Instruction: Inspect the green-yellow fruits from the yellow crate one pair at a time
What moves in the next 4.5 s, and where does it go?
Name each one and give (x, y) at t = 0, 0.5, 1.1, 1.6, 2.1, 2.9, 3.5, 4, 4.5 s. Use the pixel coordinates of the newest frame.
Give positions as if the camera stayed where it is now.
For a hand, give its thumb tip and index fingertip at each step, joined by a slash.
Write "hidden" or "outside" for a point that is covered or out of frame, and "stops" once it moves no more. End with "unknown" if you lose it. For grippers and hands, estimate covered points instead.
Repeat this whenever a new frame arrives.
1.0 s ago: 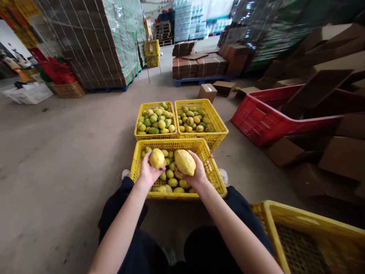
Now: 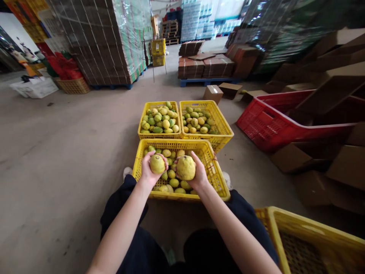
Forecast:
small yellow lemon: (157, 164) (163, 170) (161, 168) (160, 168) (160, 167) (158, 160) (160, 156) (168, 155) (167, 152)
large yellow lemon: (186, 167) (188, 173) (188, 173) (188, 172) (188, 171) (182, 162) (181, 159) (189, 154) hidden
left hand: (155, 151)/(160, 156) (163, 155)/(169, 165) (160, 154)/(166, 162) (160, 154)/(166, 161) (160, 154)/(164, 160) (153, 153)/(161, 150) (155, 151)/(162, 152) (176, 163)/(166, 150) (172, 158)/(163, 145)
right hand: (189, 151)/(180, 157) (187, 157)/(181, 164) (187, 157)/(181, 164) (187, 157)/(180, 164) (188, 157)/(180, 163) (187, 154)/(179, 154) (184, 154)/(179, 156) (184, 160)/(196, 148) unknown

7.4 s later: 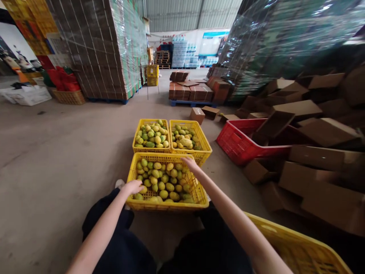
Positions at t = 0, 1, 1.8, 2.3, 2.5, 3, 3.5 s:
smooth green lemon: hidden hidden (172, 174) (186, 177) (191, 173) (187, 168) (186, 172)
large bumpy yellow lemon: hidden hidden hidden hidden hidden (154, 177) (163, 165)
left hand: (145, 189)/(141, 189) (136, 181)/(135, 178) (149, 191)/(146, 189) (156, 185)/(153, 183) (159, 182)/(153, 182) (156, 175)/(153, 175) (162, 165)/(166, 160)

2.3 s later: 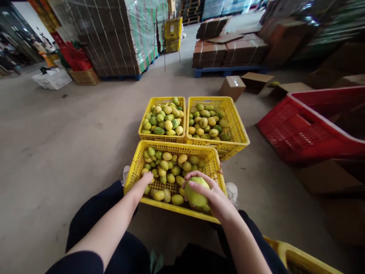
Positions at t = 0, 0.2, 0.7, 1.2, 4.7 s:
smooth green lemon: (197, 192) (205, 185) (201, 179) (199, 181) (194, 184)
large bumpy yellow lemon: hidden hidden (159, 173) (164, 166) (158, 181)
left hand: (163, 180)/(160, 177) (167, 177)/(159, 176) (162, 171)/(157, 170) (161, 167)/(171, 158) (155, 165)/(161, 169)
right hand: (189, 182)/(189, 178) (199, 174)/(197, 174) (197, 167)/(196, 167) (206, 167)/(201, 171) (196, 169)/(188, 173)

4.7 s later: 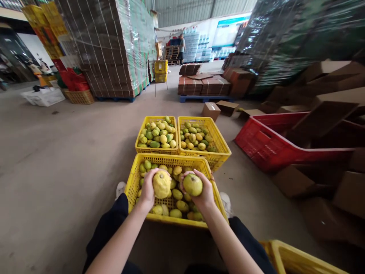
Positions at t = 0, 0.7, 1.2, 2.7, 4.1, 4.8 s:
smooth green lemon: (193, 184) (185, 181) (183, 184) (189, 185) (186, 187) (181, 177)
large bumpy yellow lemon: (161, 183) (151, 173) (151, 173) (151, 172) (154, 182) (162, 180)
left hand: (158, 168)/(163, 173) (142, 161)/(151, 164) (144, 157)/(153, 162) (146, 162)/(156, 159) (151, 162)/(160, 168) (156, 169)/(164, 167)
right hand: (193, 171)/(187, 176) (185, 170)/(179, 175) (183, 172)/(176, 177) (193, 179)/(186, 175) (188, 170)/(180, 177) (179, 172)/(181, 171)

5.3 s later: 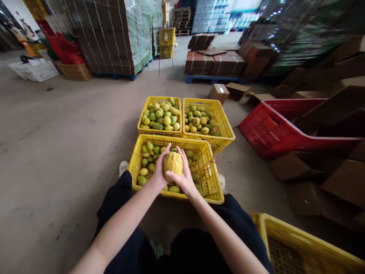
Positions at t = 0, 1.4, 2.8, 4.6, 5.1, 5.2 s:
smooth green lemon: (173, 151) (166, 159) (162, 153) hidden hidden hidden
large bumpy yellow lemon: (173, 165) (182, 165) (182, 159) hidden (178, 171) (180, 171)
left hand: (169, 151)/(172, 144) (160, 148)/(166, 151) (156, 146)/(164, 147) (148, 115)/(147, 118) (96, 163)/(97, 164) (81, 178)/(85, 179)
right hand: (165, 174)/(174, 150) (171, 171)/(181, 156) (188, 154)/(179, 153) unknown

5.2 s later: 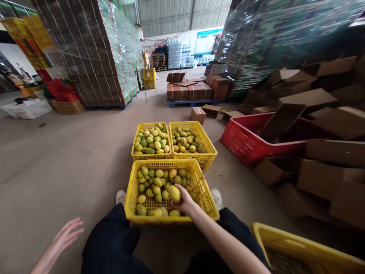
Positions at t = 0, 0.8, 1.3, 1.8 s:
large bumpy yellow lemon: (174, 193) (186, 145) stops
left hand: (77, 218)/(80, 218) (80, 237)/(87, 229) (128, 257)/(134, 248) (109, 265)/(117, 254)
right hand: (173, 183)/(172, 186) (198, 218)/(196, 212) outside/(197, 263) outside/(208, 272)

